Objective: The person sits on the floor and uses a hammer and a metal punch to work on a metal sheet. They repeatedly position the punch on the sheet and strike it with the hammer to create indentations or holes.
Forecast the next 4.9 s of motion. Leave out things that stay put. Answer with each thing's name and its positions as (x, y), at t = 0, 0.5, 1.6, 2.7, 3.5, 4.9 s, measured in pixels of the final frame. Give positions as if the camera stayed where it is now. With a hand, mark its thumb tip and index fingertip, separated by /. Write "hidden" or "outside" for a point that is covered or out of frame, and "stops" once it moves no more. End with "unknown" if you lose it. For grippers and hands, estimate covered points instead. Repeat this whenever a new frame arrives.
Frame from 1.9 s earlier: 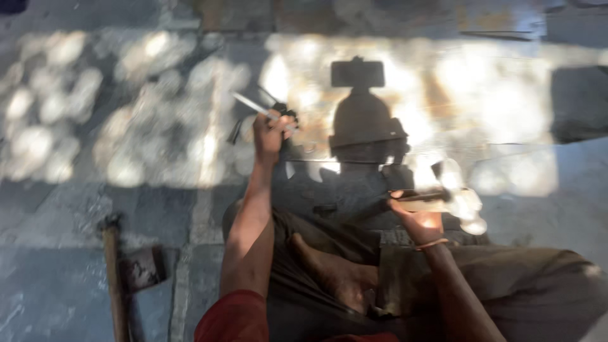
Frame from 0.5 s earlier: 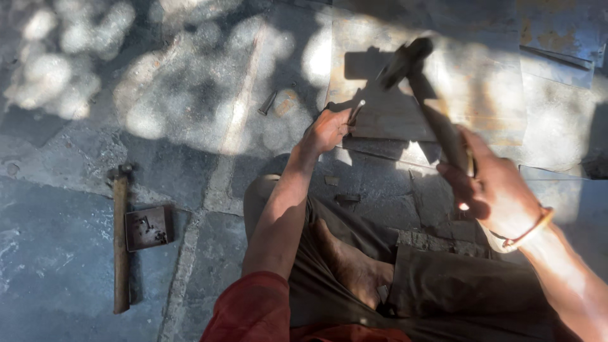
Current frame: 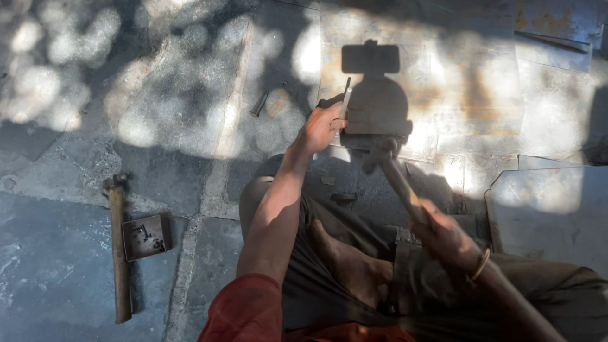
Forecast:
wooden-handled ball-peen hammer: (404, 190) (422, 237) (422, 237) (419, 143) (421, 242) (545, 142)
thin steel punch: (345, 106) (322, 111) (333, 110) (347, 109) (266, 81) (349, 108)
large rusty metal sheet: (418, 62) (420, 66) (413, 63) (413, 63) (367, 58) (358, 53)
left hand: (348, 117)/(350, 110) (328, 117)/(321, 118) (343, 117)/(340, 118) (351, 114)/(354, 100) (280, 85)/(276, 83) (349, 113)/(351, 107)
right hand: (411, 220)/(414, 212) (419, 143)/(413, 146) (411, 200)/(416, 197) (424, 181)/(426, 174) (417, 146)/(425, 153) (474, 134)/(474, 130)

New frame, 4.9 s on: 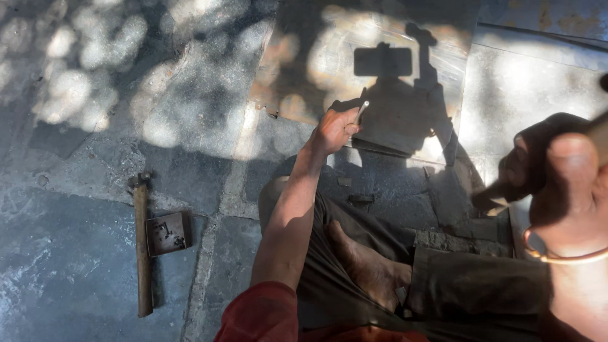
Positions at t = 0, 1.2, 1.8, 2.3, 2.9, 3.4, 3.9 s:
wooden-handled ball-peen hammer: (561, 157) (443, 217) (445, 227) (445, 227) (445, 227) (444, 227) (426, 124)
thin steel punch: (359, 116) (358, 110) (288, 105) (295, 89) (320, 103) (359, 104) (364, 106)
large rusty metal sheet: (366, 62) (366, 62) (354, 54) (329, 53) (323, 50) (317, 43) (317, 43)
left hand: (359, 122)/(362, 115) (359, 113)/(359, 107) (286, 100)/(294, 101) (311, 87)/(310, 87) (331, 103)/(328, 104) (358, 112)/(354, 99) (360, 115)/(362, 104)
right hand: (486, 146)/(486, 142) (437, 223)/(431, 220) (426, 137)/(427, 138) (377, 133)/(379, 133) (369, 129)/(371, 131) (429, 222)/(435, 225) (445, 145)/(443, 139)

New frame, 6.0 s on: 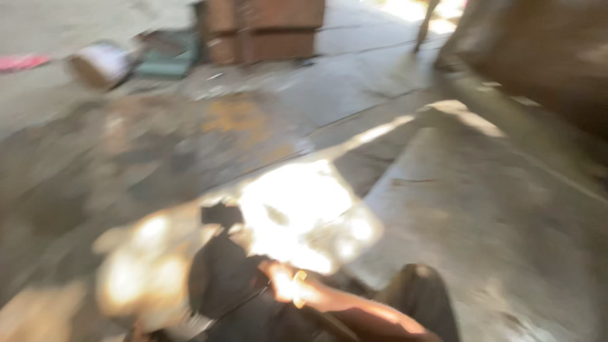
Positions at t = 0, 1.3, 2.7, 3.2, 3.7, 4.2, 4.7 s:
wooden-handled ball-peen hammer: (333, 323) (333, 323) hidden (324, 277) (298, 318) (316, 326) (314, 327)
thin steel punch: hidden (121, 329) hidden hidden hidden (103, 334) (128, 320)
large rusty metal sheet: (171, 256) (261, 211) (252, 212) stops
right hand: (271, 255)/(268, 243) (207, 300)/(205, 306) (575, 165)/outside (318, 303)/(314, 297) (304, 341)/(307, 331) (311, 321)/(304, 317) (310, 328)/(305, 316)

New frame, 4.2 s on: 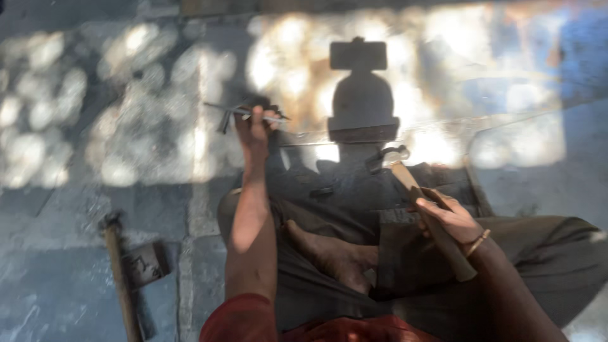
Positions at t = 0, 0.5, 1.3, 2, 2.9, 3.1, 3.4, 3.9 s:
wooden-handled ball-peen hammer: (426, 209) (426, 208) (474, 142) (447, 126) (396, 229) stops
thin steel punch: (247, 113) (265, 111) (304, 114) (310, 120) (270, 144) (275, 145) (216, 122) (203, 159)
large rusty metal sheet: (427, 62) (427, 62) (427, 62) (427, 62) (415, 63) (422, 62) (386, 49) (364, 59)
left hand: (259, 108)/(253, 108) (275, 110)/(269, 108) (302, 120)/(304, 107) (315, 128)/(313, 115) (281, 131)/(279, 147) (282, 118)/(279, 132) (225, 102)/(226, 117) (204, 136)/(203, 146)
right hand: (420, 201)/(412, 192) (414, 206)/(412, 192) (444, 122)/(452, 130) (415, 185)/(425, 171) (478, 124)/(474, 126) (487, 126)/(476, 126) (466, 121)/(456, 124) (429, 119)/(429, 123)

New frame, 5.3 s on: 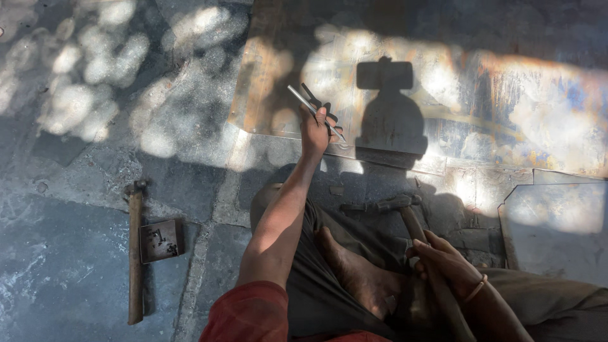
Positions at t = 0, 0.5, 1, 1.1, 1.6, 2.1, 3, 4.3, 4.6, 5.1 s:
wooden-handled ball-peen hammer: (429, 261) (485, 175) (546, 181) (524, 161) (429, 252) (429, 252) (429, 252) (424, 147) (460, 225) (462, 230)
thin steel punch: (316, 113) (347, 117) (355, 123) (358, 118) (313, 103) (265, 129) (290, 107) (358, 125) (345, 117) (276, 128)
large rusty metal sheet: (423, 81) (423, 81) (423, 81) (423, 81) (423, 81) (409, 73) (380, 73) (380, 73) (380, 73) (373, 73)
left hand: (322, 107)/(319, 109) (349, 124)/(352, 109) (354, 131)/(359, 122) (352, 126)/(361, 117) (327, 105)/(327, 112) (274, 113)/(273, 124) (300, 104)/(306, 107) (360, 130)/(356, 121) (346, 113)/(345, 111) (273, 118)/(279, 117)
right hand: (417, 242)/(409, 239) (494, 236)/(501, 188) (513, 150)/(511, 153) (477, 155)/(480, 153) (454, 208)/(458, 211) (532, 156)/(525, 155) (448, 174)/(446, 175) (433, 179)/(442, 164) (460, 227)/(471, 212) (519, 168)/(513, 170)

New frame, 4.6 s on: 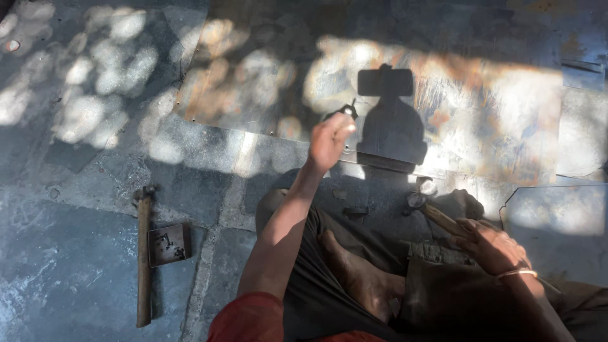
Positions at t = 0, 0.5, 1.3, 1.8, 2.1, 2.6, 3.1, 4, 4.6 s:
wooden-handled ball-peen hammer: (461, 231) (462, 236) (462, 236) (456, 227) (524, 187) (469, 125) (456, 195) (481, 265) (464, 251)
thin steel punch: (346, 123) (278, 135) (244, 119) (330, 111) (333, 113) (355, 133) (350, 126) (249, 121) (320, 115)
large rusty metal sheet: (380, 81) (374, 81) (334, 68) (319, 71) (319, 71) (319, 71) (319, 71) (286, 61) (287, 60)
left hand: (347, 120)/(346, 118) (275, 124)/(281, 123) (255, 108)/(258, 107) (338, 115)/(337, 111) (342, 115)/(340, 113) (352, 138)/(363, 128) (353, 139)/(352, 129) (244, 116)/(253, 110) (331, 118)/(326, 116)
right hand: (460, 233)/(472, 219) (518, 175)/(513, 177) (446, 178)/(441, 179) (460, 250)/(465, 244) (512, 246)/(510, 237) (473, 155)/(468, 139) (476, 225)/(483, 210) (385, 149)/(383, 153) (459, 254)/(465, 242)

